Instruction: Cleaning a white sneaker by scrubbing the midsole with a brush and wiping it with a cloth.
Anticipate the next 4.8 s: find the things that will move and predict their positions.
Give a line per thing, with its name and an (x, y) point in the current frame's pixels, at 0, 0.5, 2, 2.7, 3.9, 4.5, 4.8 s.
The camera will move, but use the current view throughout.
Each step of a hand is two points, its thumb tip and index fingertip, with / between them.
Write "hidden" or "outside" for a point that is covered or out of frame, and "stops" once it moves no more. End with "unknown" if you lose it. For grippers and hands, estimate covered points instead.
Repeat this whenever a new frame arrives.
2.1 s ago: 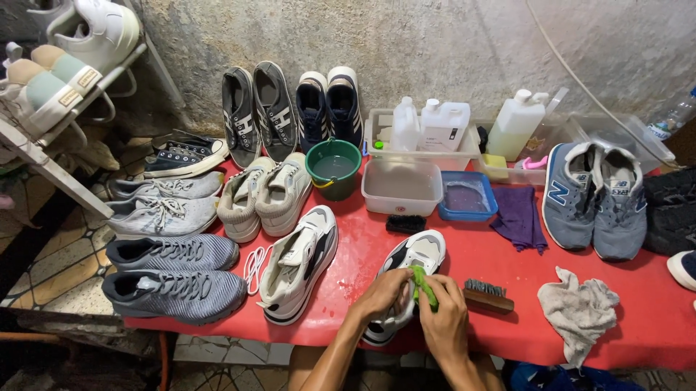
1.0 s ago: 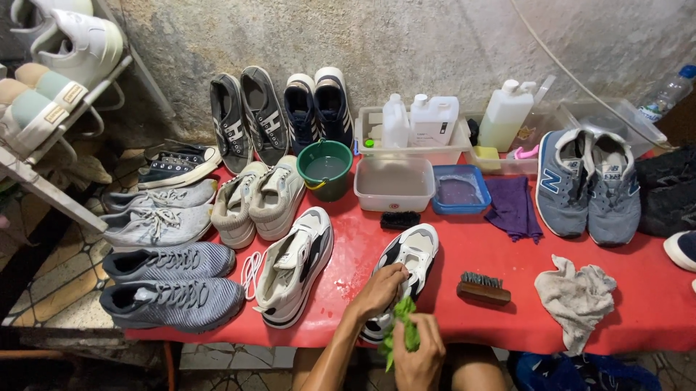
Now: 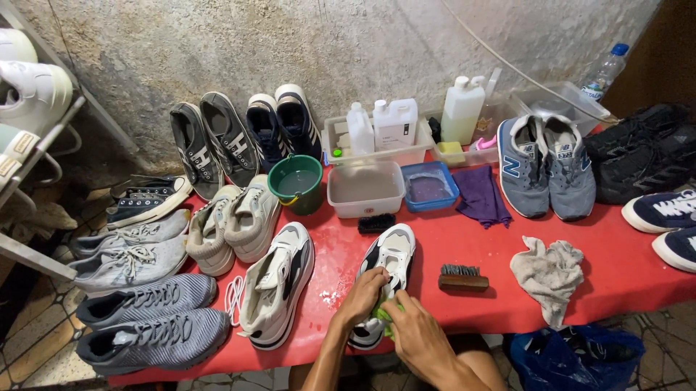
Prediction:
green cloth: (386, 314) (396, 288) (393, 283) (388, 297) (395, 278) (514, 304) (644, 260)
left hand: (384, 276)/(384, 287) (387, 274)/(387, 288) (393, 268)/(397, 282) (387, 262)/(383, 288) (382, 257)/(399, 263) (396, 276)/(377, 294) (393, 314)/(381, 309)
right hand: (392, 323)/(384, 316) (410, 291)/(390, 281) (400, 281)/(394, 265) (390, 293)/(388, 279) (396, 276)/(397, 267) (532, 290)/(543, 280) (646, 253)/(692, 242)

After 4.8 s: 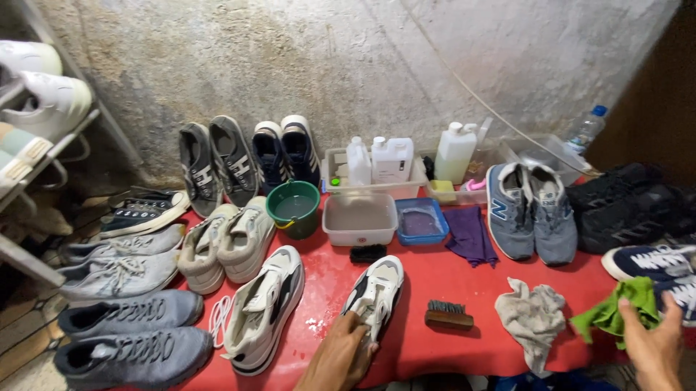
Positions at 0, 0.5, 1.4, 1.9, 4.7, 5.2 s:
white sneaker with black and gray panels: (370, 310) (370, 307) (386, 319) (386, 318) (361, 311) (365, 310)
green cloth: (620, 310) (595, 296) stops
left hand: (378, 346)/(367, 340) (374, 338)/(355, 331) (363, 323)/(358, 312) (360, 299)/(356, 290) (333, 334)/(336, 319) (339, 321)/(332, 306)
right hand: (623, 303)/(665, 295) (410, 330)/(406, 306) (393, 356)/(390, 346) (396, 358)/(394, 346) unknown

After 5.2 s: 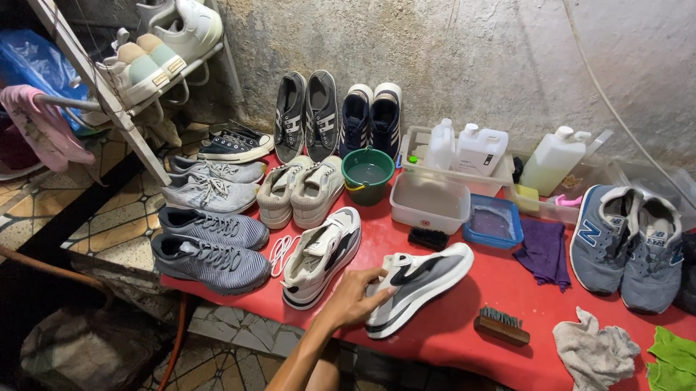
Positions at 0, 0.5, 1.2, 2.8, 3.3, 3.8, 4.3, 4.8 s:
white sneaker with black and gray panels: (420, 288) (423, 305) (422, 305) hidden hidden (421, 288) (422, 290) (420, 295)
wooden scrub brush: (501, 327) (501, 327) (507, 342) (499, 202) (495, 210) (522, 212) (500, 263) (511, 317)
left hand: (394, 289)/(387, 274) (386, 308)/(391, 293) (384, 315)/(391, 303) unknown

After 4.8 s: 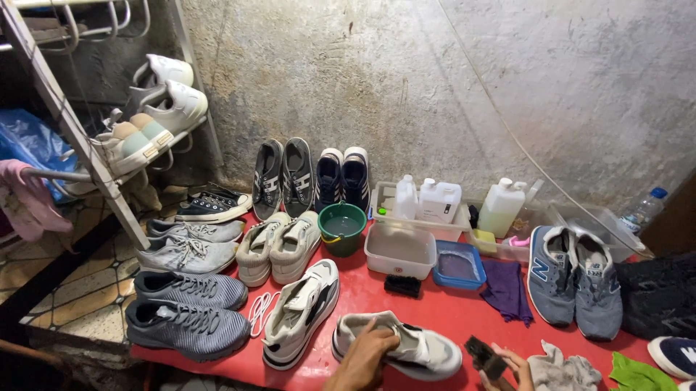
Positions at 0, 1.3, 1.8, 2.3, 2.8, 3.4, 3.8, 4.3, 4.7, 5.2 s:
white sneaker with black and gray panels: (398, 344) (396, 333) (396, 335) (390, 336) (388, 335) (388, 333) (388, 330) (387, 334) stops
wooden scrub brush: (485, 358) (429, 373) (426, 378) (423, 365) (414, 364) (412, 372) (408, 375) (406, 375) (413, 356) (416, 361)
left hand: (379, 360)/(398, 353) (406, 304)/(402, 294) (398, 336)/(393, 325) (404, 321)/(395, 320) (402, 319)/(401, 316) (402, 319)/(400, 317) (403, 319)/(399, 318) (402, 321)/(397, 319) (402, 323)/(401, 314) (402, 323)/(397, 321)
right hand: (481, 371)/(497, 356) (426, 386)/(423, 374) outside/(422, 369) (410, 373)/(423, 350) (403, 373)/(406, 353) (396, 381)/(400, 362) (390, 384)/(395, 365) (386, 385)/(393, 366) (395, 362)/(408, 348) (400, 365)/(408, 356)

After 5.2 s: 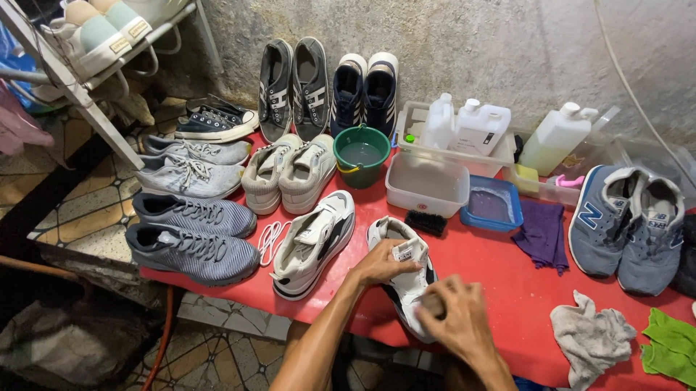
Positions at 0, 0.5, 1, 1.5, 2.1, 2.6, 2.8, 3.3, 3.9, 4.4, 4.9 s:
wooden scrub brush: (433, 305) (428, 317) (427, 329) (432, 332) (440, 320) (437, 327) (428, 338) (422, 324) (442, 298) (439, 300) (437, 307)
right hand: (415, 308)/(425, 298) (409, 327)/(417, 312) (405, 341)/(411, 327) (411, 343)/(417, 329) (419, 330)/(427, 315) (415, 337)/(421, 324) (407, 351)/(413, 334) (400, 335)/(406, 321) (423, 300)/(434, 288) (421, 301)/(435, 288) (418, 312)/(427, 294)

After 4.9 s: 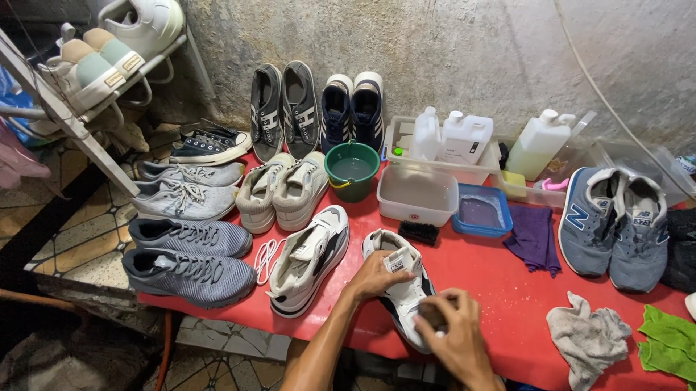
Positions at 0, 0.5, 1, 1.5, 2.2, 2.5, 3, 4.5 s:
wooden scrub brush: (432, 315) (413, 330) (420, 318) (442, 318) (426, 361) (434, 332) (443, 326) (406, 334)
right hand: (413, 321)/(421, 303) (395, 335)/(400, 320) (402, 320)/(408, 308) (424, 321)/(432, 311) (406, 369)/(410, 348) (416, 335)/(424, 321) (422, 331)/(431, 314) (385, 342)/(393, 328)

